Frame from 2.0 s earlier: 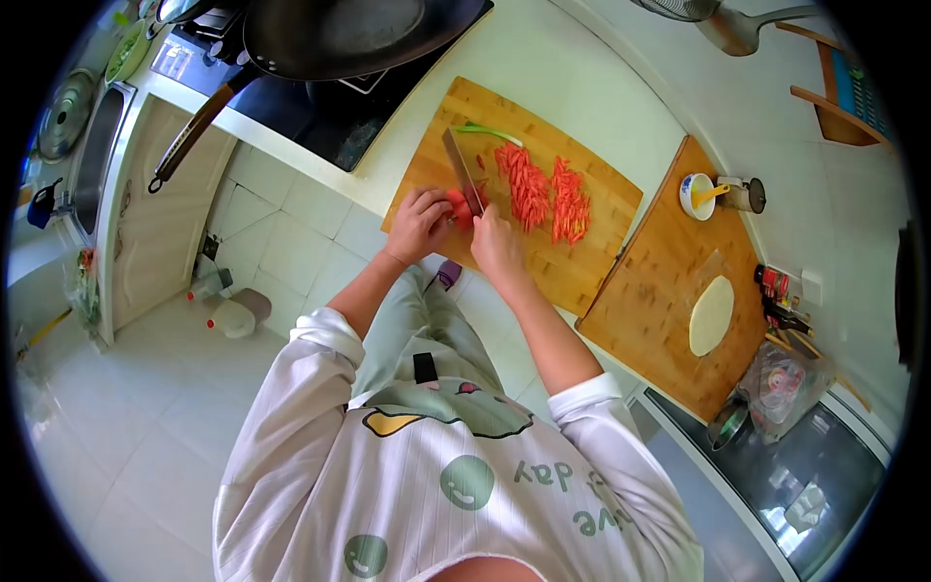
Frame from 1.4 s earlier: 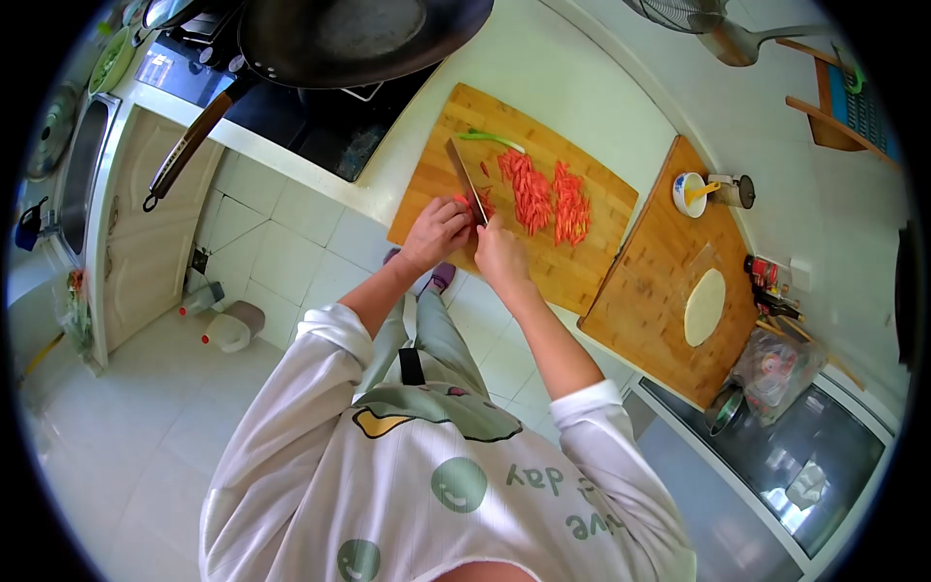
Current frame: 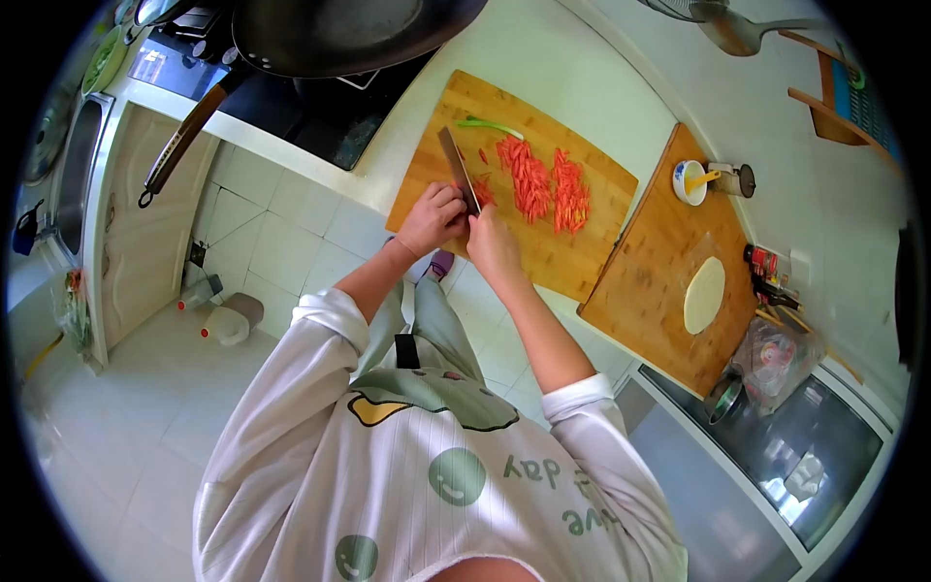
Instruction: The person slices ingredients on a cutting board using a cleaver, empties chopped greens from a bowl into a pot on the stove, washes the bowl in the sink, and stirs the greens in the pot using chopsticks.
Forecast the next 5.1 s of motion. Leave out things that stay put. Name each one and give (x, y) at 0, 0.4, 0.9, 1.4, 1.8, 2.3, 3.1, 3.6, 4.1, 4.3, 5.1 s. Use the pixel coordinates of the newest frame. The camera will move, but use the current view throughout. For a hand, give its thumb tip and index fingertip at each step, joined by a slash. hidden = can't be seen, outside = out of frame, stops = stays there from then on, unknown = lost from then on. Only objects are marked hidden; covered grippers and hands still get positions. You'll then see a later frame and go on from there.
steel cleaver: (460, 170) (461, 176) (458, 174) (463, 177) (508, 184) (508, 188) (502, 188) (498, 189) (493, 186) (495, 183) (444, 167)
left hand: (460, 221)/(463, 213) (458, 216)/(460, 209) (446, 213)/(448, 205) (449, 222)/(453, 217) (465, 229)/(464, 227) (495, 209)/(486, 210) (493, 206)/(484, 211) (491, 208)/(484, 211) (491, 209)/(482, 213) (488, 209)/(481, 210) (438, 218)/(443, 206)
right hand: (472, 219)/(485, 224) (474, 221)/(489, 223) (473, 217)/(486, 220) (474, 223)/(487, 227) (517, 225)/(526, 229) (518, 234)/(526, 235) (513, 236)/(522, 236) (510, 238)/(521, 236) (511, 236)/(519, 236) (509, 228)/(520, 229) (463, 213)/(478, 214)

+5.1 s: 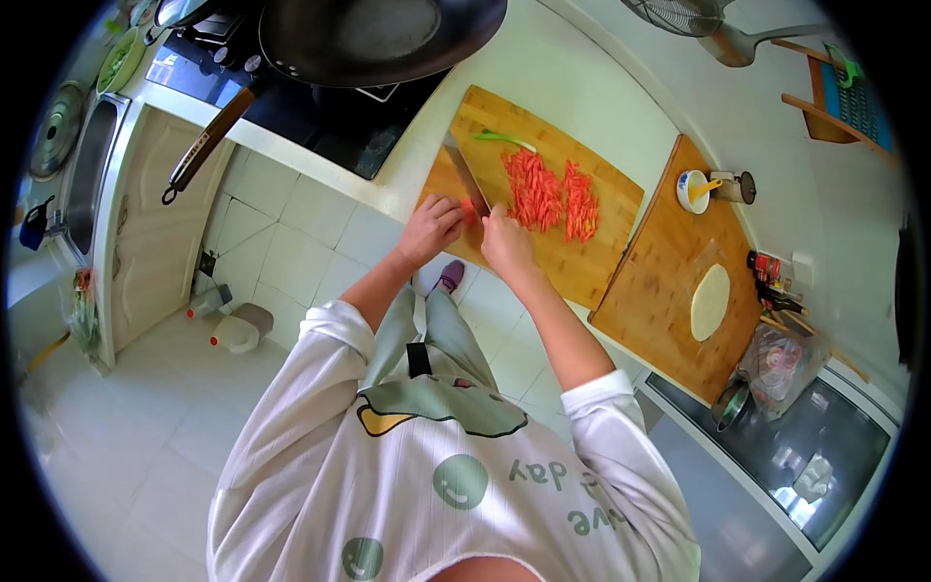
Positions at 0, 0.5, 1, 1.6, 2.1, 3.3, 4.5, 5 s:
red tomato chunk: (467, 212) (467, 215) (463, 213) (460, 208) hidden (451, 207) stops
left hand: (459, 225)/(464, 213) (457, 225)/(463, 213) (458, 224)/(463, 212) (457, 226)/(461, 218) (457, 227)/(460, 221) (453, 209)/(441, 214) stops
right hand: (483, 220)/(497, 221) (481, 222)/(494, 224) (476, 223)/(489, 225) (472, 229)/(485, 230) (477, 241)/(484, 235) (474, 233)/(486, 233) (466, 234)/(478, 235) (468, 236)/(480, 238)

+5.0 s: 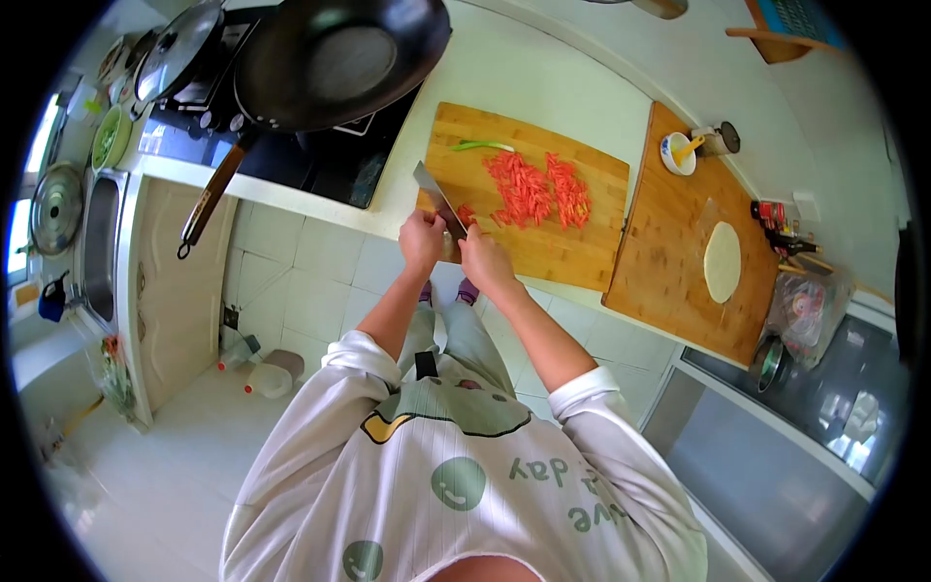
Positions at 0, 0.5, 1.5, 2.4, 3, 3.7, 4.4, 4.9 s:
steel cleaver: (439, 201) (538, 188) (603, 203) (564, 206) (633, 228) (554, 206) (494, 184) (497, 188)
pile of sliced tomato: (535, 191) (576, 191) (583, 199) (583, 176) (573, 192) stops
left hand: (440, 218)/(433, 221) (522, 201)/(518, 192) (592, 160)/(581, 129) (626, 265)/(645, 208) (592, 207)/(589, 186) (505, 202)/(506, 188) (159, 295)/(165, 280) (57, 157)/(68, 138)
right hand: (461, 242)/(473, 241) (561, 225)/(567, 227) (648, 237)/(650, 242) (646, 238)/(646, 233) (676, 277)/(683, 274) (564, 276)/(580, 265) (488, 196)/(500, 184) unknown

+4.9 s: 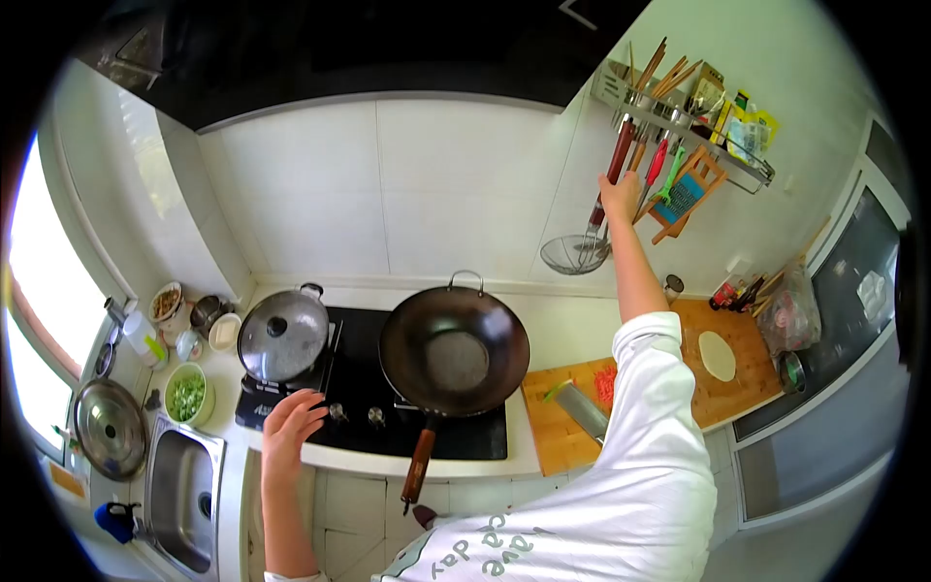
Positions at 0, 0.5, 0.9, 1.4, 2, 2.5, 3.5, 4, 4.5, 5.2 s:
pair of wooden chopsticks: hidden hidden hidden (216, 391) (217, 367) (183, 371) (98, 484) (107, 494) (107, 469) (113, 422)
left hand: (303, 405)/(309, 393) (425, 296)/(435, 292) (367, 317)/(378, 319) (312, 403)/(317, 400) (234, 397)/(230, 398) (214, 401)/(216, 405) (124, 505)/(116, 505) (150, 513)/(147, 508) (127, 503)/(126, 500) (166, 482)/(167, 479)
right hand: (604, 174)/(625, 175) (645, 69)/(657, 66) (642, 56)/(654, 52) (498, 135)/(496, 122) (270, 385)/(263, 383) (214, 424)/(215, 421) (123, 491)/(127, 493) (122, 502)/(125, 500) (115, 501)/(116, 499) (146, 443)/(145, 440)

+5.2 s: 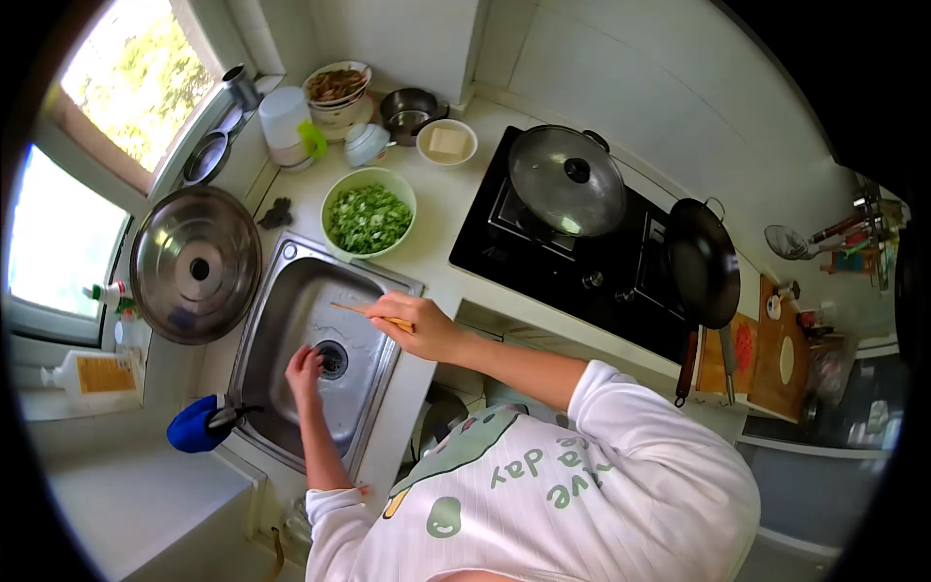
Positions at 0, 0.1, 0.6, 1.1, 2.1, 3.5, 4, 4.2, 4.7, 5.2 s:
pair of wooden chopsticks: (375, 314) (441, 299) (535, 260) (611, 230) (446, 283) (542, 231) (607, 228) (638, 222) (713, 157) (696, 158)
glass pot lid with black knob: (567, 179) (567, 179) (571, 182) (563, 182) (287, 293) (356, 233) (363, 227) stops
light green plastic bowl: (368, 212) (368, 212) (368, 212) (368, 212) (368, 212) (457, 154) (511, 145) (536, 129) (559, 122) (585, 119)
chopped leafy greens: (368, 218) (368, 218) (368, 218) (368, 218) (368, 218) (456, 160) (522, 148) (555, 135) (589, 125) (642, 169)
left hand: (311, 351)/(308, 345) (349, 301)/(347, 291) (603, 172)/(600, 164) (587, 170)/(582, 167) (278, 291)/(277, 275) (356, 228)/(357, 217) (477, 155)/(476, 168) (515, 151)/(512, 148) (542, 130)/(535, 106) (560, 130)/(566, 89)
right hand: (378, 324)/(372, 316) (427, 315)/(420, 306) (559, 298)/(554, 291) (571, 295)/(562, 278) (466, 259)/(459, 271) (510, 191)/(514, 197) (563, 188)/(562, 192) (590, 174)/(589, 184) (689, 151)/(678, 149) (653, 149)/(648, 142)

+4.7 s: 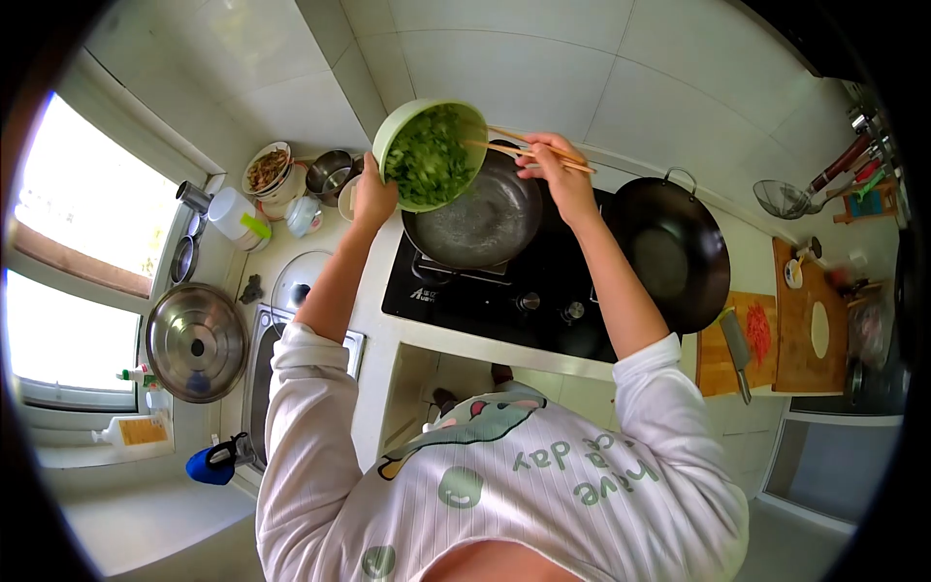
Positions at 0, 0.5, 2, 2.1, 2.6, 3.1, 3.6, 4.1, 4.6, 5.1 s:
pair of wooden chopsticks: (529, 150) (517, 161) hidden (356, 147) (336, 147) (312, 105) (326, 103) (346, 123) (349, 129) (336, 140)
light green plastic bowl: (431, 153) (453, 140) (419, 102) (444, 101) (439, 124) (435, 99) (449, 104) (458, 117) (458, 122) (438, 125)
chopped leafy greens: (429, 157) (466, 198) (452, 227) stops
left hand: (389, 181)/(378, 158) (403, 175)/(390, 132) (387, 169)/(402, 158) (406, 172)/(420, 161) (383, 170)/(392, 162) (364, 142)/(364, 118) (375, 143)/(370, 111) (390, 157)/(375, 116) (394, 161)/(376, 118) (381, 165)/(359, 126)
right hand: (541, 142)/(529, 144) (502, 156)/(496, 150) (486, 167)/(482, 163) (449, 184)/(446, 174) (445, 92)/(435, 73) (463, 101)/(445, 79) (439, 150)/(419, 138) (438, 155)/(420, 148) (462, 147)/(457, 136) (461, 186)/(450, 176)

